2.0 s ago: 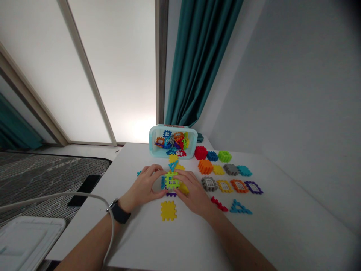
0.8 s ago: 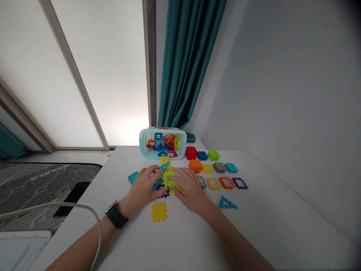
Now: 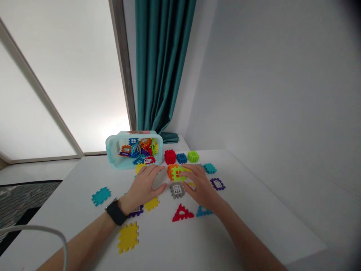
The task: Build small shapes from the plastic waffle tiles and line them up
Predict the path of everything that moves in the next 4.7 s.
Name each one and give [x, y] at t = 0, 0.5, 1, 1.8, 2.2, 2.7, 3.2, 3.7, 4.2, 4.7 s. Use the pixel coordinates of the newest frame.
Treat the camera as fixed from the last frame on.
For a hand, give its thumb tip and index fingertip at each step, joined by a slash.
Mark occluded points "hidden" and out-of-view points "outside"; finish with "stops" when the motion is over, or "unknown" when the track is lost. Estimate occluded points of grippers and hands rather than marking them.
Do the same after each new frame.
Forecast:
lime green square waffle tile: [178, 174] [197, 155] [194, 153] stops
left hand: [164, 184]/[165, 170] [162, 182]/[162, 182] stops
right hand: [185, 182]/[179, 177] [201, 162]/[197, 158] [199, 157]/[196, 154] stops

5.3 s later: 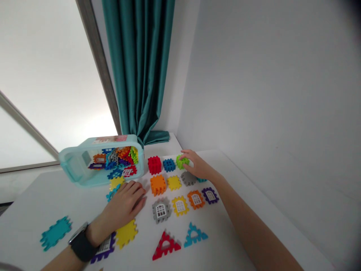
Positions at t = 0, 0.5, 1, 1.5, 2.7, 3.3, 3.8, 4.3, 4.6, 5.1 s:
light blue triangular waffle tile: hidden hidden [92, 233] [93, 231] [83, 245] [91, 227] [94, 226] [93, 227] [90, 229] [90, 232]
left hand: [145, 198]/[144, 198] [141, 198]/[142, 197] [113, 201]/[117, 197] [90, 236]/[95, 222] [81, 249]/[84, 235] [74, 244]/[77, 233] [74, 244]/[82, 233] [74, 244]/[83, 233] [69, 242]/[76, 234] [73, 238]/[82, 233]
right hand: [184, 165]/[179, 162] [172, 174]/[164, 172] [154, 183]/[146, 184] [121, 218]/[114, 217] [104, 241]/[96, 243] [108, 234]/[106, 231] [111, 230]/[109, 226] [110, 233]/[101, 233] [108, 234]/[102, 233] [100, 243]/[99, 245]

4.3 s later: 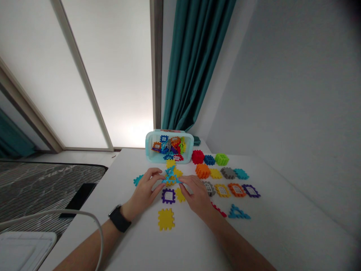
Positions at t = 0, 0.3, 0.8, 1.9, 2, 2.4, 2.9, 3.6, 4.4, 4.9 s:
light blue triangular waffle tile: [171, 178] [170, 179] [168, 182] [170, 180] [170, 180] [170, 183] [170, 185] [187, 189] [236, 209] [234, 211]
left hand: [163, 183]/[166, 180] [162, 180]/[164, 178] [164, 179]/[164, 181] [164, 185]/[165, 180] [164, 185]/[165, 180] [165, 188]/[166, 185] [167, 189]/[166, 187] [171, 197]/[174, 192] [229, 225]/[235, 221] [227, 218]/[229, 216]
right hand: [181, 185]/[176, 183] [180, 185]/[175, 184] [173, 191]/[172, 192] [179, 185]/[178, 183] [179, 185]/[177, 183] [178, 188]/[174, 187] [177, 188]/[173, 188] [194, 192]/[189, 191] [247, 216]/[240, 212] [245, 218]/[238, 213]

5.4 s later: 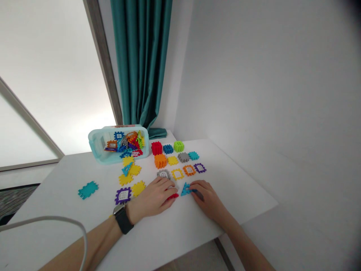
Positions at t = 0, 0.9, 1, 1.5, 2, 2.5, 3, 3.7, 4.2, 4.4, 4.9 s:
purple waffle tile with white window: [124, 196] [124, 196] [124, 196] [124, 196] [124, 196] [122, 198] [120, 188] [128, 189] [126, 191] [124, 193] [123, 192]
left hand: [176, 199]/[178, 196] [175, 200]/[178, 198] [174, 200]/[177, 197] [143, 192]/[148, 188] [112, 195]/[117, 191] [117, 208]/[120, 195] [115, 198]/[113, 192] [120, 201]/[121, 198] [120, 191]/[124, 189] [118, 191]/[122, 191] [117, 190]/[119, 184]
right hand: [194, 192]/[188, 191] [194, 193]/[189, 189] [194, 193]/[189, 188] [168, 191]/[161, 188] [132, 204]/[126, 200] [129, 203]/[121, 201] [127, 189]/[126, 176] [128, 186]/[128, 180] [127, 189]/[126, 181] [125, 192]/[123, 182] [125, 190]/[126, 187]

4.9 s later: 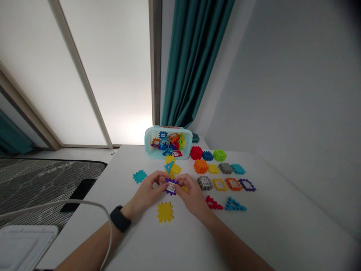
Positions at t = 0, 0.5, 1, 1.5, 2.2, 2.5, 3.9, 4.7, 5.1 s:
purple waffle tile with white window: [171, 187] [171, 181] [171, 178] [171, 179] [173, 183] stops
left hand: [169, 183]/[169, 178] [170, 191]/[168, 175] [166, 185]/[167, 171] [167, 186]/[168, 173] [166, 184]/[167, 181] [165, 182]/[169, 177] [168, 192]/[169, 177] stops

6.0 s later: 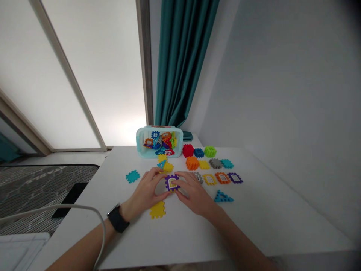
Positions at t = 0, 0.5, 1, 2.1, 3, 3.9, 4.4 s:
purple waffle tile with white window: [173, 183] [213, 185] [239, 180] [236, 176] stops
left hand: [169, 191]/[169, 177] [197, 193]/[201, 185] [221, 199]/[225, 195] [223, 198]/[228, 195] [222, 199]/[228, 196] [222, 200]/[228, 197] [221, 198]/[226, 195]
right hand: [178, 190]/[170, 184] [219, 194]/[212, 186] [245, 188]/[240, 181] [240, 182]/[236, 176] stops

